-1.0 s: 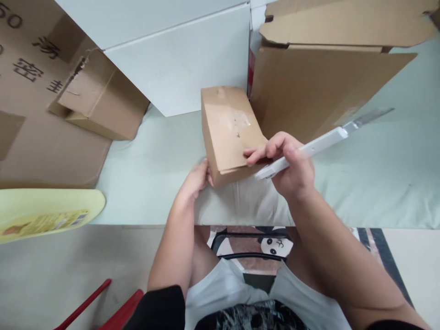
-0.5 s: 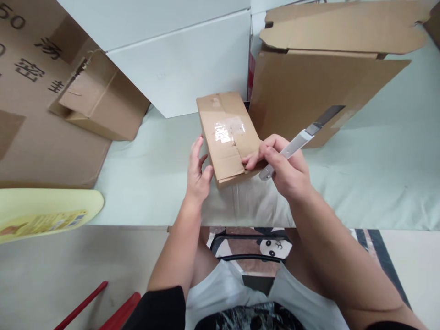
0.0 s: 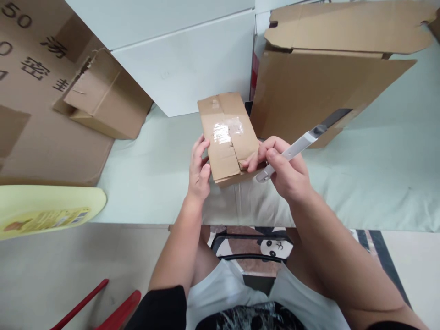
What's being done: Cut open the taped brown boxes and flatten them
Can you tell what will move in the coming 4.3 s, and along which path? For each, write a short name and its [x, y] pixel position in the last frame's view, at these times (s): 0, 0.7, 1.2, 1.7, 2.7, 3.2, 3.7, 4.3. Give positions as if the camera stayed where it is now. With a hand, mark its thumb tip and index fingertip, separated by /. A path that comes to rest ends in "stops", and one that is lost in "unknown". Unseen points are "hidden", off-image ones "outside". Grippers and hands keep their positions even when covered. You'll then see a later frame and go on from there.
small taped brown cardboard box: [228, 137] [228, 136] [229, 137] [231, 137] [252, 154] stops
white utility knife: [302, 144] [300, 147] [307, 149] [308, 139] [348, 154] [307, 172] [314, 169] [312, 169]
left hand: [204, 169]/[208, 143] [205, 161]/[208, 141] [205, 160]/[209, 142] [203, 162]/[207, 143] [244, 198]/[246, 162] [250, 197]/[255, 163] stops
right hand: [267, 148]/[261, 164] [260, 149]/[258, 166] [286, 142]/[265, 162] [319, 121]/[300, 133] [344, 131]/[320, 139] [270, 156]/[273, 154] stops

